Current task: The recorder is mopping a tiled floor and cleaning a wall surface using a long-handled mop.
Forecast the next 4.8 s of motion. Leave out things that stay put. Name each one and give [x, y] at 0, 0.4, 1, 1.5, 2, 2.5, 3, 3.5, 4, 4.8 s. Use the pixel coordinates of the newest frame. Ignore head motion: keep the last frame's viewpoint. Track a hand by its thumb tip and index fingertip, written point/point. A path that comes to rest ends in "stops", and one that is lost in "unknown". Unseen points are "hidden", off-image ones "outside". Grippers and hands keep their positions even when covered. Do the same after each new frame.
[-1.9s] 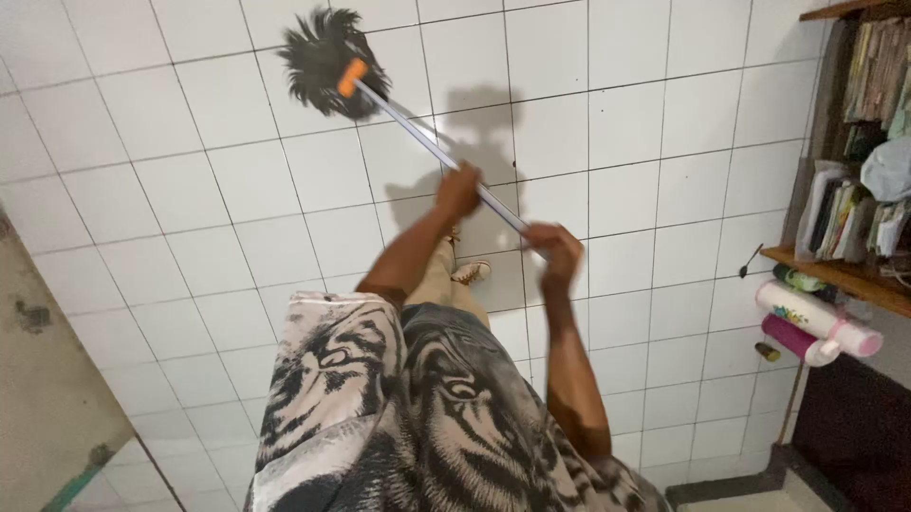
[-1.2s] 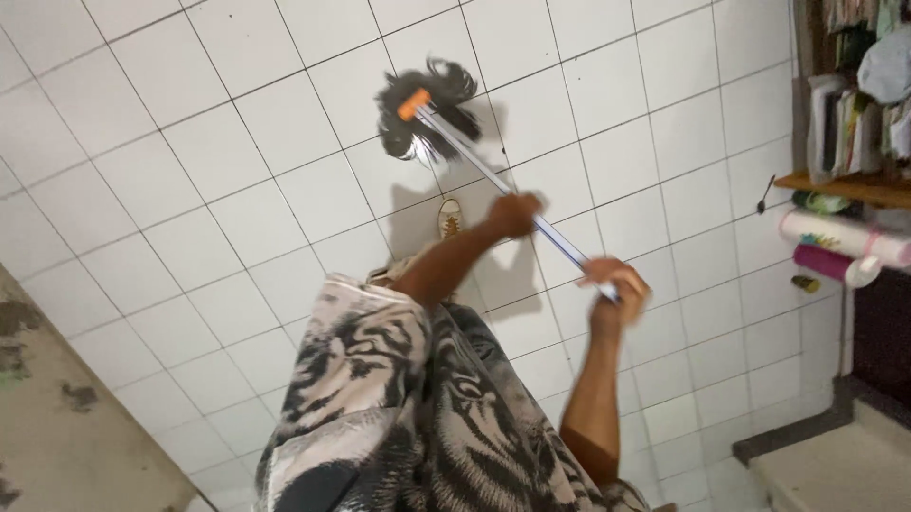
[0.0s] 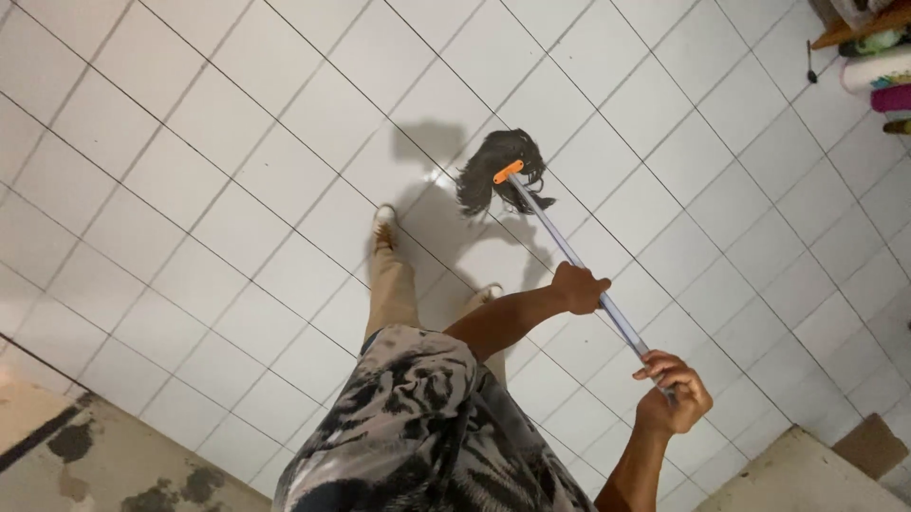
long-handled mop with dark strings and orange clamp: [554, 233] [435, 95] [354, 48] [504, 268] [438, 191] outside [365, 125] [397, 186] [203, 32] [445, 261]
left hand: [596, 307]/[601, 288] [476, 169]/[492, 151] [416, 151]/[414, 115] [545, 345]/[548, 326] [482, 267]/[496, 250] [300, 59]/[307, 27] [442, 216]/[445, 202] [462, 269]/[465, 249] [281, 117]/[281, 89] [499, 340]/[501, 319]
right hand: [678, 386]/[659, 388] [527, 218]/[515, 225] [447, 180]/[433, 177] [602, 428]/[589, 421] [518, 345]/[506, 347] [298, 70]/[295, 79] [489, 247]/[474, 265] [503, 319]/[489, 318] [297, 130]/[291, 143] [552, 410]/[541, 407]

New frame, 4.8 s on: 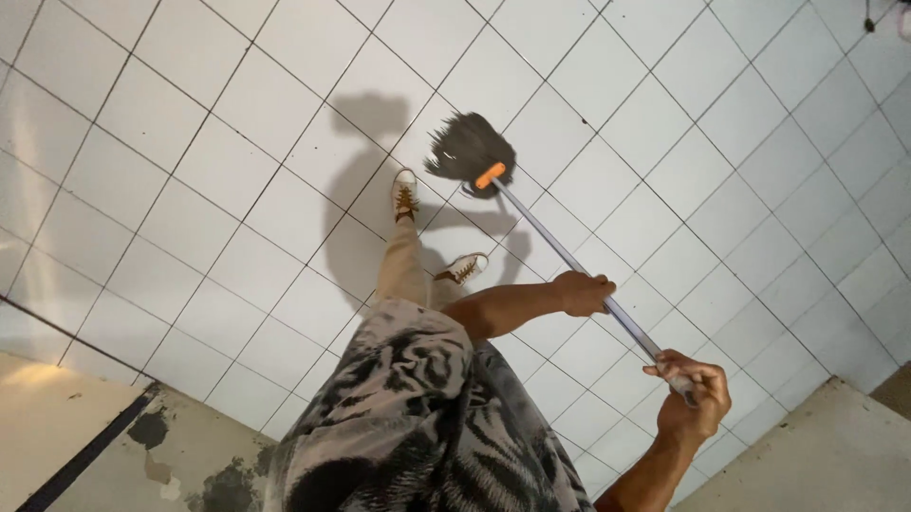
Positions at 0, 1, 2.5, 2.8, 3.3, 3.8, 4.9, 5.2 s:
long-handled mop with dark strings and orange clamp: [551, 239] [278, 43] [293, 186] [265, 211] [467, 333] [462, 334] [452, 380] [489, 417]
left hand: [604, 312]/[600, 292] [349, 115]/[345, 88] [360, 218]/[355, 196] [335, 242]/[329, 216] [520, 371]/[520, 361] [501, 366]/[503, 362] [505, 411]/[501, 387] [532, 454]/[531, 433]
right hand: [695, 376]/[685, 374] [400, 131]/[395, 135] [404, 261]/[394, 269] [375, 276]/[372, 292] [588, 470]/[571, 474] [562, 480]/[549, 476] outside outside

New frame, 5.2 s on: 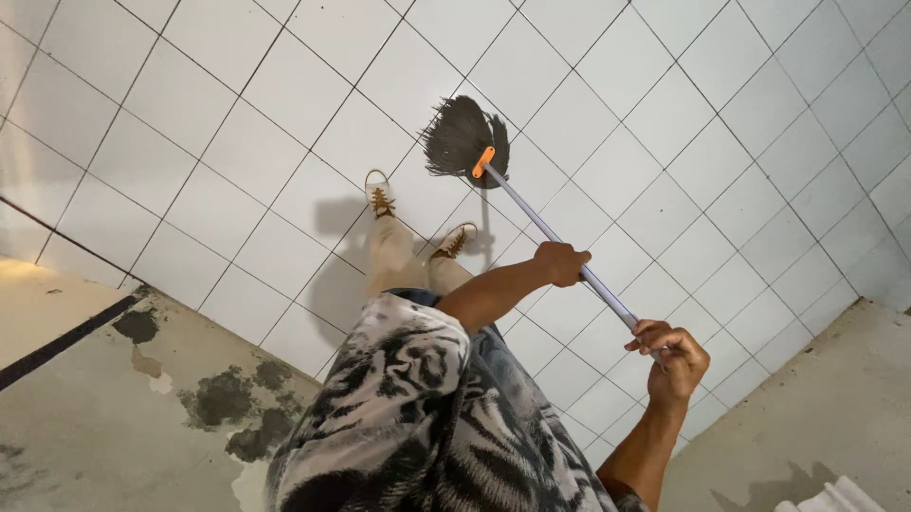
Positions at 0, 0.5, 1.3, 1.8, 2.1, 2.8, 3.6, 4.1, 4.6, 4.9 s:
long-handled mop with dark strings and orange clamp: [538, 222] [400, 127] [516, 223] [390, 86] outside [422, 131] outside [360, 101] outside [228, 66]
left hand: [582, 278]/[579, 261] [460, 178]/[453, 152] [548, 278]/[561, 261] [456, 161]/[457, 140] [347, 52]/[337, 18] [481, 206]/[494, 200] [388, 74]/[388, 64] [437, 174]/[444, 167] [268, 70]/[260, 37] [330, 126]/[324, 100]
right hand: [661, 355]/[648, 346] [528, 218]/[510, 220] [636, 369]/[621, 362] [512, 209]/[498, 220] [367, 60]/[359, 72] [551, 265]/[536, 267] [411, 101]/[402, 123] [503, 201]/[483, 203] [290, 67]/[281, 80] [362, 124]/[358, 144]

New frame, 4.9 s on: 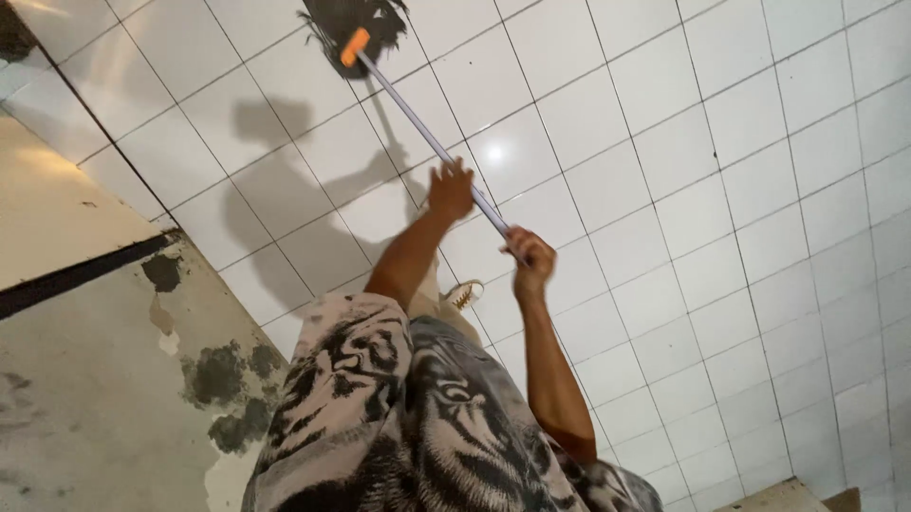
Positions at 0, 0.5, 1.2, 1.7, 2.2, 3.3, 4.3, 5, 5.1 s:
long-handled mop with dark strings and orange clamp: [420, 127] [569, 332] [448, 184] [302, 76] [479, 284] [368, 277] [536, 370] [365, 306] [386, 311]
left hand: [465, 196]/[468, 171] [599, 400]/[606, 381] [497, 250]/[506, 241] [361, 149]/[365, 123] [531, 347]/[541, 320] [415, 303]/[413, 276] [557, 395]/[560, 384] [413, 311]/[407, 299] [438, 322]/[435, 306]
right hand: [533, 244]/[521, 256] [683, 510]/[672, 502] [571, 330]/[553, 331] [406, 184]/[395, 194] [617, 436]/[600, 442] [470, 375]/[454, 379] outside [477, 396]/[467, 411] [510, 417]/[500, 430]

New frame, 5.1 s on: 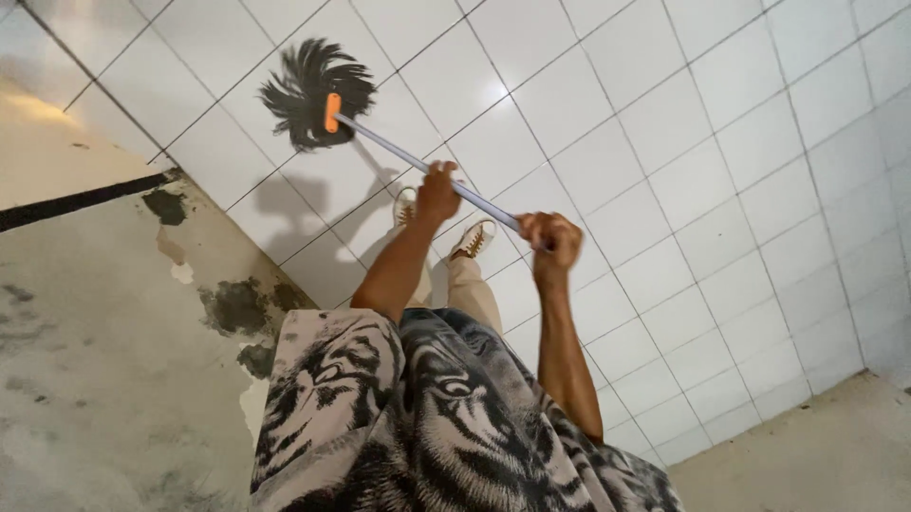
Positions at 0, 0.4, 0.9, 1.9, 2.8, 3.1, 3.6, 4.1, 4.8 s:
long-handled mop with dark strings and orange clamp: [400, 152] [555, 167] [461, 141] [555, 187] [375, 280] [378, 293] [571, 211] [490, 261] [340, 358]
left hand: [461, 186]/[455, 168] [578, 221]/[587, 208] [507, 189]/[509, 176] [597, 215]/[598, 205] [427, 264]/[421, 261] [426, 274]/[411, 272] [619, 212]/[605, 211] [535, 248]/[535, 240] [391, 330]/[386, 324]
right hand: [558, 221]/[548, 243] [691, 302]/[668, 320] [624, 239]/[608, 261] [740, 282]/[728, 308] [491, 270]/[492, 291] [479, 285]/[478, 303] [705, 285]/[710, 316] [630, 324]/[635, 334] [412, 353]/[419, 364]

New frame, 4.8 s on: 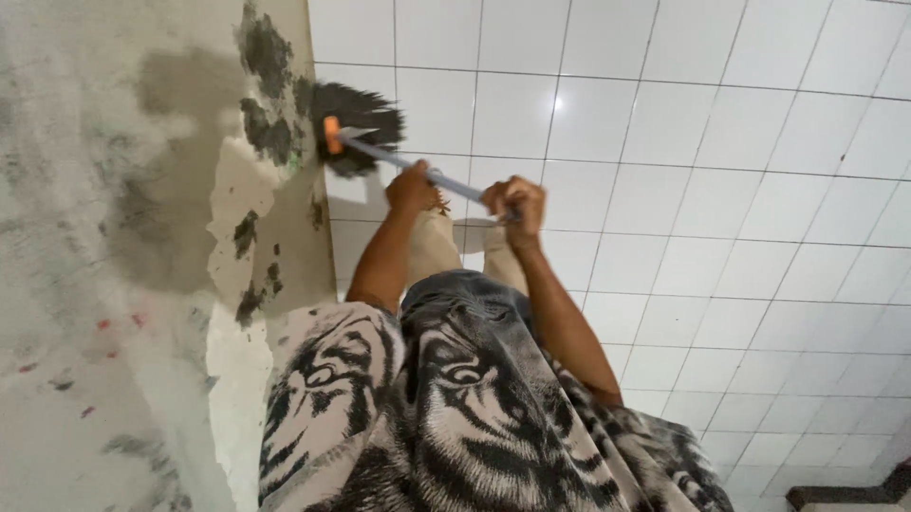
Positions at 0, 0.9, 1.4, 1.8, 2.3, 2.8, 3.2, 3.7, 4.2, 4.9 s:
long-handled mop with dark strings and orange clamp: [396, 161] [703, 200] [551, 189] [388, 187] [569, 201] [660, 208] [508, 181] [403, 184] [454, 116] [312, 78]
left hand: [435, 183]/[431, 175] [708, 230]/[694, 222] [583, 214]/[577, 202] [430, 211]/[422, 191] [591, 223]/[588, 213] [681, 241]/[669, 234] [550, 203]/[542, 190] [463, 187]/[450, 188] [512, 168]/[513, 145] [370, 186]/[356, 173]
right hand: [528, 186]/[510, 207] [812, 310]/[811, 320] [698, 279]/[700, 291] [500, 231]/[502, 246] [720, 308]/[713, 320] [799, 331]/[790, 340] [684, 253]/[674, 265] [527, 235]/[518, 248] [572, 242]/[548, 238] [379, 135]/[384, 116]

